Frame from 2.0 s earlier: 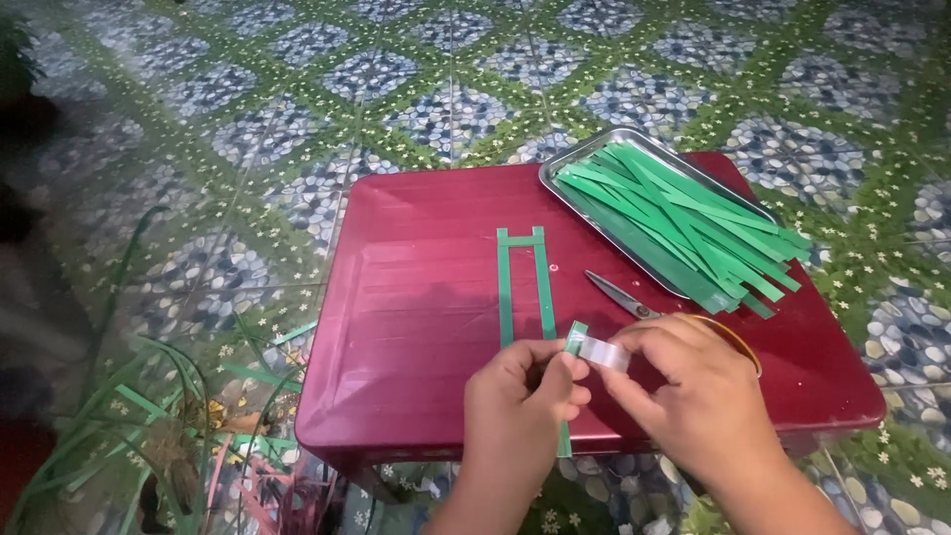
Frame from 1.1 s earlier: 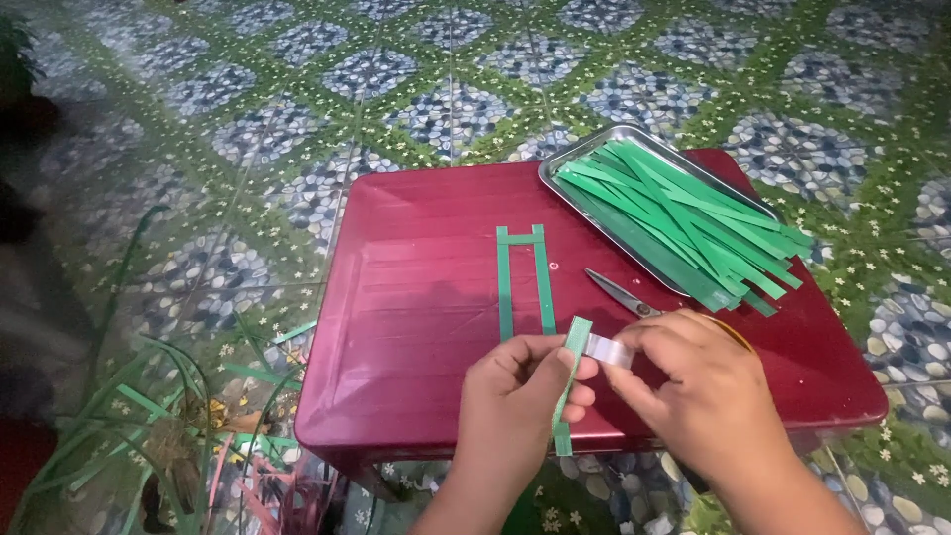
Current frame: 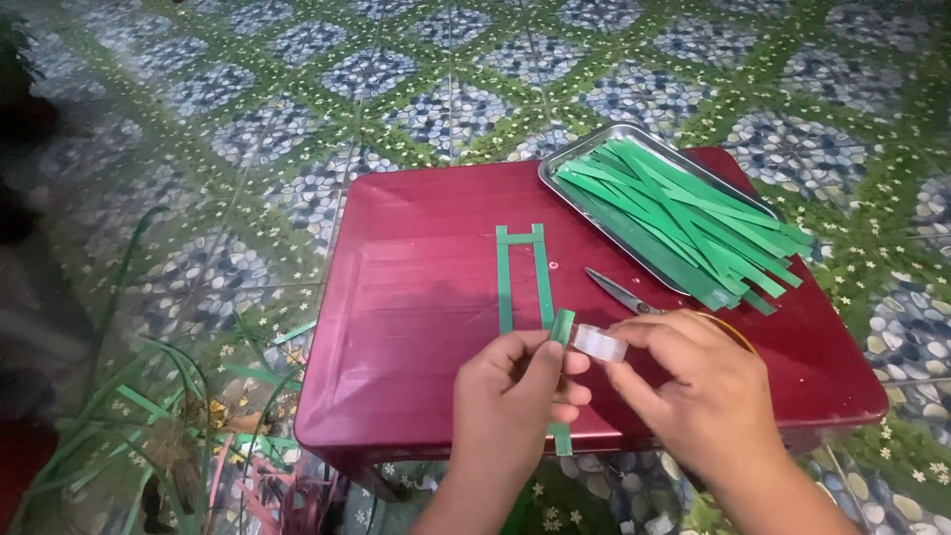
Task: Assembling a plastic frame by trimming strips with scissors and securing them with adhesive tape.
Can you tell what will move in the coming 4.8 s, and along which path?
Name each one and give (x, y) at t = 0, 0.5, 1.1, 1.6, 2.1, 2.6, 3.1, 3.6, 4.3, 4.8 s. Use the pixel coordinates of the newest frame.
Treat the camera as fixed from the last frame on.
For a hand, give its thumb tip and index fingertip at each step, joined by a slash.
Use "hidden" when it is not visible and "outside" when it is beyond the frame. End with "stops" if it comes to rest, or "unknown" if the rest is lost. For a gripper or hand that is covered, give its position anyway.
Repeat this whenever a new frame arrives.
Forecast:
left hand: (555, 347)/(572, 342) (559, 347)/(575, 344) (574, 357)/(577, 337) (565, 349)/(575, 342) (561, 346)/(574, 340) (572, 353)/(579, 342) (559, 347)/(571, 341) (565, 348)/(573, 341) (572, 352)/(582, 349) (563, 350)/(577, 342)
right hand: (605, 358)/(610, 339) (611, 360)/(617, 343) (604, 359)/(611, 342) (612, 354)/(615, 336) (616, 355)/(619, 338) (608, 355)/(605, 337) (619, 347)/(622, 339) (620, 344)/(626, 343) (611, 352)/(611, 337) (613, 353)/(618, 340)

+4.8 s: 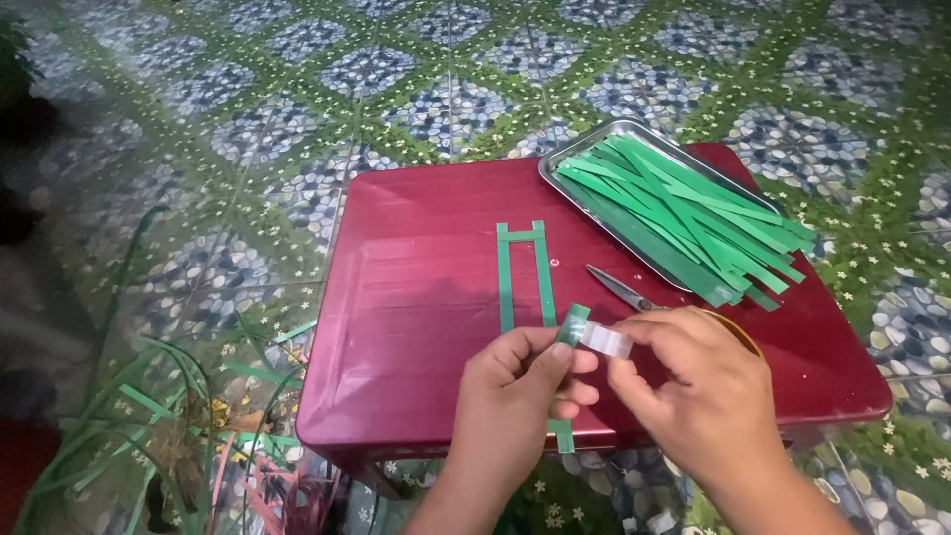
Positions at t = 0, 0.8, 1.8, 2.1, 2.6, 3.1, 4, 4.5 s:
long green plastic strip: (571, 327) (543, 347) (335, 393) (341, 392) (340, 389) (331, 416) (523, 337) (515, 320)
roll of clear tape: (606, 340) (583, 353) (495, 396) (502, 398) (502, 403) (498, 397) (599, 346) (617, 329)
yellow-handled scissors: (648, 306) (648, 306) (668, 368) (627, 378) (611, 373) (658, 320) stops
left hand: (566, 346)/(580, 338) (582, 360)/(565, 362) (510, 398)/(512, 357) (514, 401)/(515, 360) (517, 403)/(517, 377) (518, 407)/(473, 375) (598, 354)/(603, 347) (546, 344)/(560, 327)
right hand: (615, 349)/(621, 336) (590, 390)/(591, 342) (739, 404)/(718, 367) (697, 405)/(675, 363) (682, 393)/(665, 352) (694, 350)/(712, 335) (608, 360)/(608, 333) (618, 354)/(631, 329)

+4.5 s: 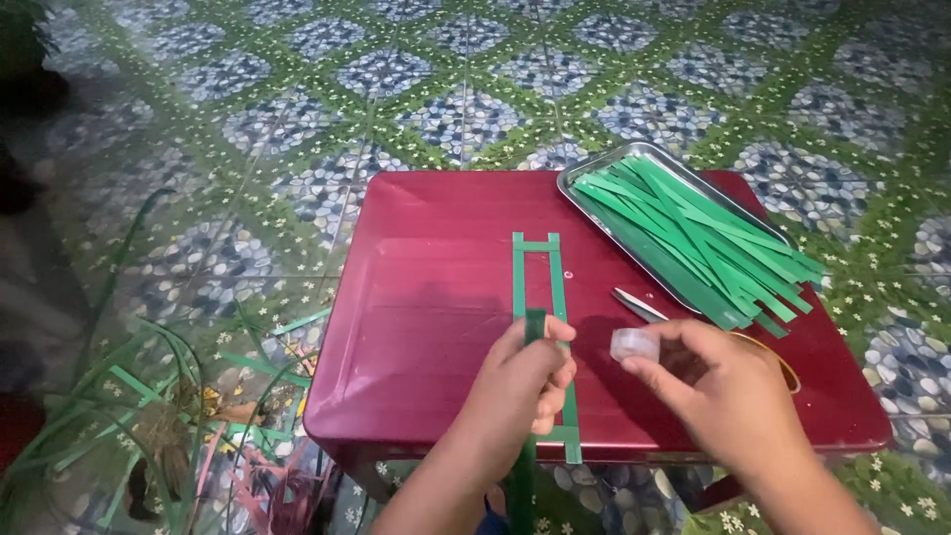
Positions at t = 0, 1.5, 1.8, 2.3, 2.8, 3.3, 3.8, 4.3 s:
long green plastic strip: (533, 330) (582, 393) (578, 397) (637, 408) (696, 319) (493, 385) (539, 414) (547, 373)
roll of clear tape: (635, 346) (645, 369) (645, 369) (645, 369) (645, 369) (643, 371) (640, 346) (628, 340)
left hand: (564, 355)/(577, 340) (553, 322)/(562, 366) (568, 332)/(599, 341) (598, 361)/(605, 390) (538, 330)/(532, 329) (467, 292)/(501, 289) (552, 333)/(581, 345) (544, 329)/(571, 345)
right hand: (630, 371)/(643, 348) (574, 416)/(569, 451) (573, 424)/(567, 458) (629, 364)/(608, 382) (768, 311)/(744, 328) (660, 391)/(654, 361) (638, 372)/(636, 363) (627, 371)/(625, 351)

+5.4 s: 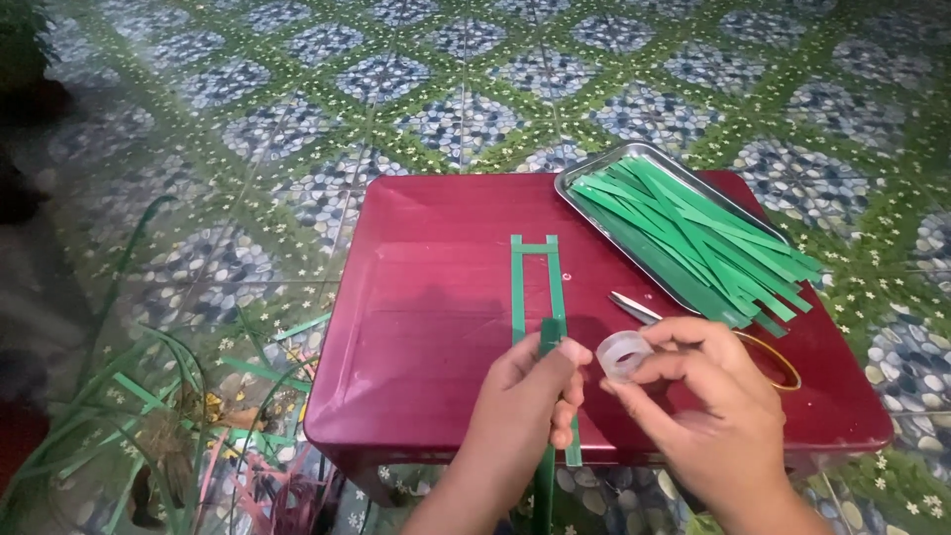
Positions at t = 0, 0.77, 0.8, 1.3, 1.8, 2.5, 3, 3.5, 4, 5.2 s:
long green plastic strip: (550, 339) (550, 360) (550, 360) (556, 354) (547, 378) (588, 390) (583, 404) (579, 403) (585, 405) (591, 347)
left hand: (578, 350)/(590, 364) (598, 370)/(584, 386) (598, 371)/(583, 384) (590, 365)/(584, 383) (548, 347)/(565, 370) (581, 366)/(594, 364) (581, 364)/(594, 357) (579, 360)/(592, 356) (587, 366)/(600, 362) (588, 353)/(585, 379)
right hand: (614, 379)/(633, 373) (620, 386)/(641, 388) (621, 387)/(641, 389) (618, 386)/(625, 343) (629, 373)/(630, 347) (632, 375)/(629, 348) (641, 367)/(642, 346) (633, 373)/(634, 347) (633, 381)/(632, 353) (619, 385)/(620, 356)

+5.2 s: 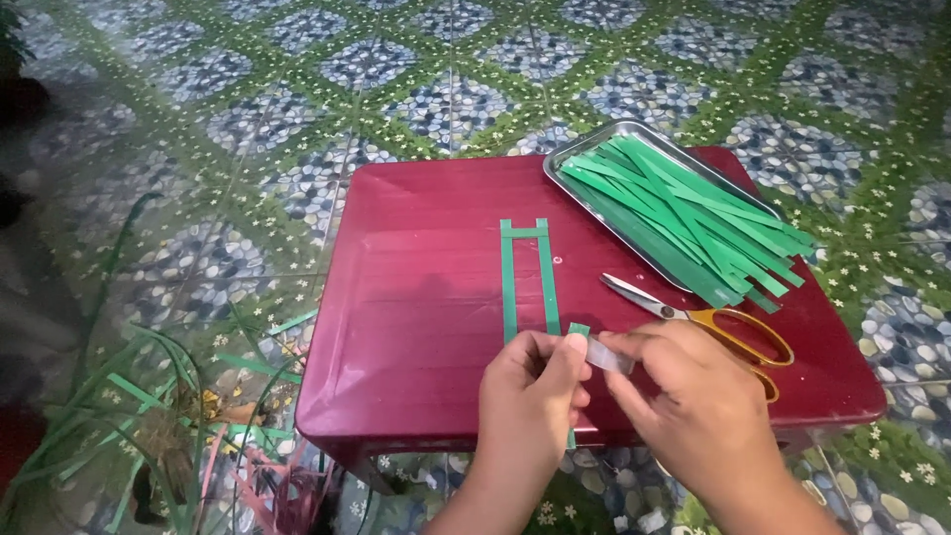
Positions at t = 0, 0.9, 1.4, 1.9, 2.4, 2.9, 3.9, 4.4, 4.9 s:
long green plastic strip: (580, 330) (586, 337) (580, 353) (589, 334) (583, 333) (584, 333) (582, 345) (583, 334) (579, 328)
roll of clear tape: (611, 357) (621, 350) (621, 346) stops
left hand: (577, 336)/(575, 362) (574, 350)/(580, 333) (600, 364)/(583, 321) (584, 354)/(588, 330) (579, 345)/(586, 329) (581, 347)/(588, 329) (602, 359)/(585, 342) (587, 354)/(588, 341) (574, 342)/(583, 333)
right hand: (609, 366)/(610, 337) (618, 356)/(620, 333) (619, 351)/(624, 333) (621, 348)/(625, 334) (624, 349)/(626, 328) (623, 353)/(628, 329) (619, 359)/(628, 345) (613, 352)/(617, 334) (619, 347)/(626, 332)

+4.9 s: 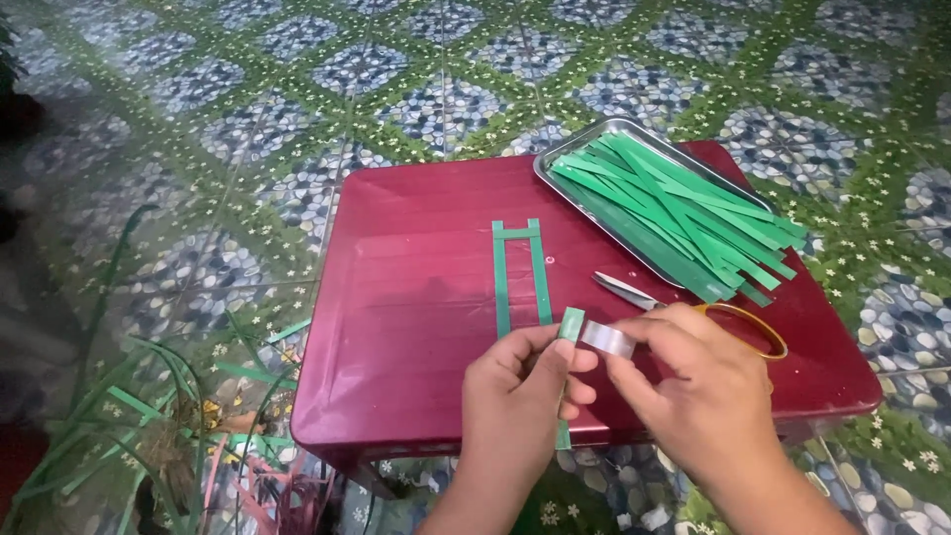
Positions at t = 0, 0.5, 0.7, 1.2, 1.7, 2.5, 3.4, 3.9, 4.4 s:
left hand: (564, 343)/(574, 333) (564, 345)/(572, 335) (567, 344)/(573, 334) (587, 358)/(570, 332) (576, 347)/(581, 331) stops

